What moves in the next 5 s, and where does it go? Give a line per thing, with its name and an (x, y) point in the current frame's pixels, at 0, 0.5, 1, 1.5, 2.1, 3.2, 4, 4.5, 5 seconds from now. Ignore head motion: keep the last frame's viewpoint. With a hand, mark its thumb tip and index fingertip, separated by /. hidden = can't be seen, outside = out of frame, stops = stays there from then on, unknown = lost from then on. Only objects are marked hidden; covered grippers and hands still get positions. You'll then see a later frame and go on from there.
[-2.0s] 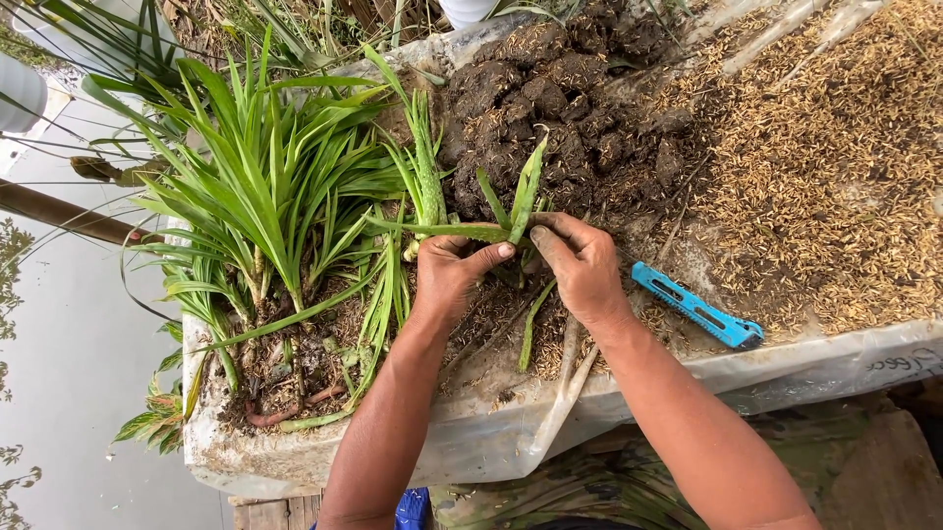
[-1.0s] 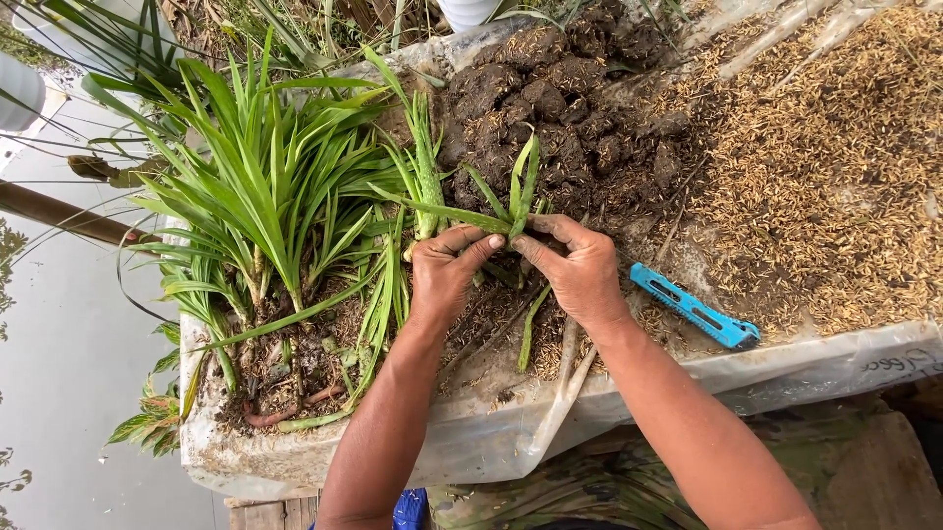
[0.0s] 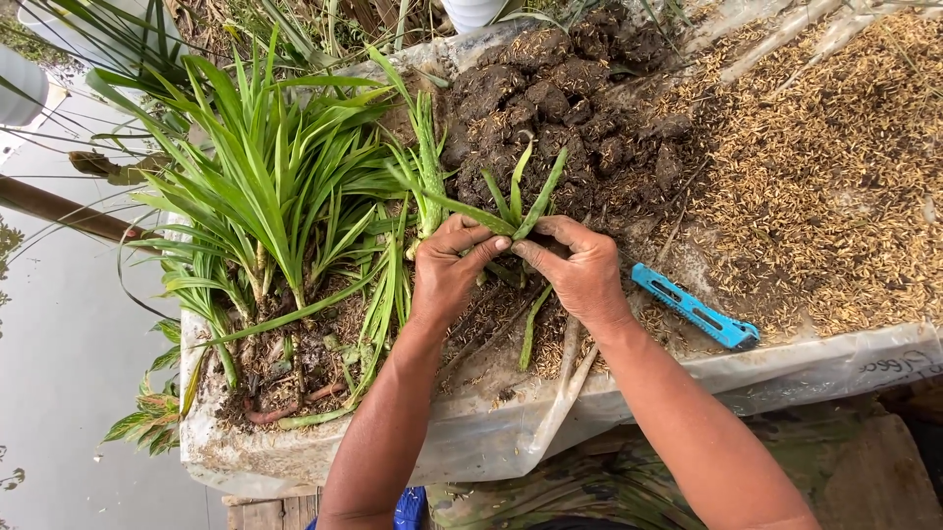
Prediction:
small aloe vera plant: (514, 227) (519, 227) (492, 253) (509, 225) (508, 231) (511, 229) (488, 218) (512, 225) (494, 223)
left hand: (506, 239)/(503, 229) (517, 241)/(514, 233) (537, 257)/(534, 201) (497, 240)/(501, 225) (514, 256)/(504, 231) (516, 246)/(505, 261) (492, 238)/(478, 248) (516, 247)/(512, 235) (504, 237)/(495, 238)
right hand: (509, 243)/(516, 229) (514, 246)/(523, 221) (492, 276)/(490, 247) (517, 249)/(530, 216) (512, 249)/(529, 213) (525, 237)/(528, 229) (536, 229)/(539, 214) (522, 214)/(524, 207) (546, 224)/(539, 205)

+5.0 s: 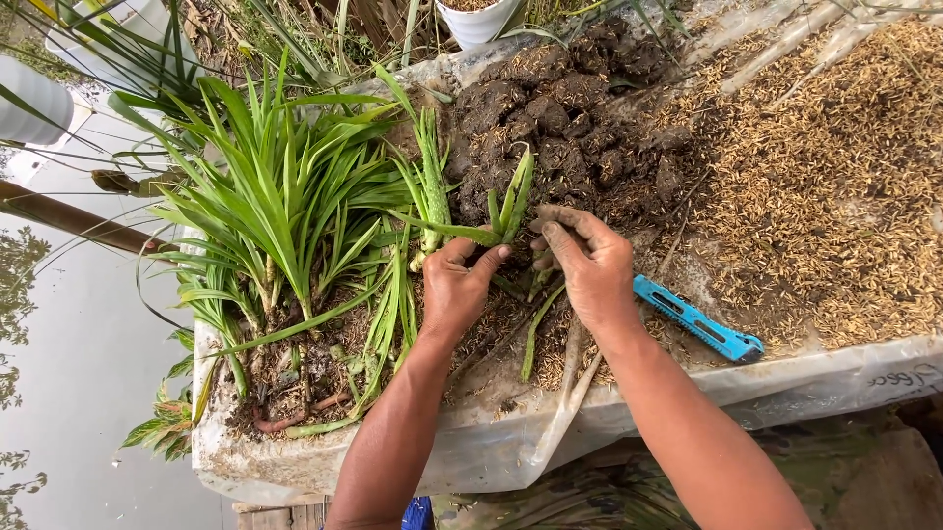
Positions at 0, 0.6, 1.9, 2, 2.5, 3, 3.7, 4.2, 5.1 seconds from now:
small aloe vera plant: (497, 233) (488, 228) (504, 197) (503, 193) (502, 204) (506, 201) (446, 181) (424, 196) (391, 289)
dark clump of soil: hidden (599, 258) (611, 177) (610, 169) (615, 179) (630, 169) hidden hidden (605, 224)
bunch of cut aloe leaves: (541, 294) (541, 294) (541, 294) (541, 294) (541, 294) (541, 294) (509, 255) (495, 283) (447, 363)
left hand: (507, 246)/(497, 247) (496, 238)/(481, 251) (513, 214)/(503, 199) (513, 212)/(502, 196) (511, 219)/(504, 206) (514, 216)/(508, 198) (464, 193)/(458, 179) (437, 215)/(426, 194) (395, 311)/(387, 295)
right hand: (547, 233)/(540, 215) (621, 309)/(613, 290) (591, 192)/(602, 162) (584, 182)/(595, 156) (597, 204)/(596, 167) (611, 183)/(617, 163) (560, 287)/(554, 266) (562, 276)/(555, 251) (549, 336)/(528, 320)

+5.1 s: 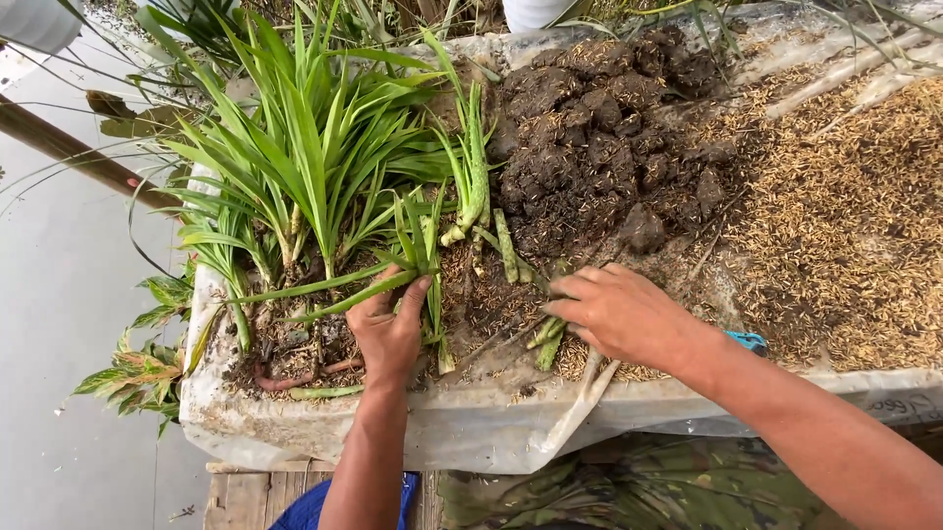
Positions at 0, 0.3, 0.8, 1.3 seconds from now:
small aloe vera plant: (420, 262) (419, 266) (413, 265) (342, 283)
bunch of cut aloe leaves: (548, 330) (551, 290) (501, 246) (524, 248)
left hand: (420, 284)/(415, 267) (426, 286)/(414, 268) (415, 289)/(405, 272) (365, 298)/(347, 280)
right hand: (573, 329)/(552, 312) (571, 288)/(565, 276) (512, 287)/(518, 244) (524, 283)/(539, 260)

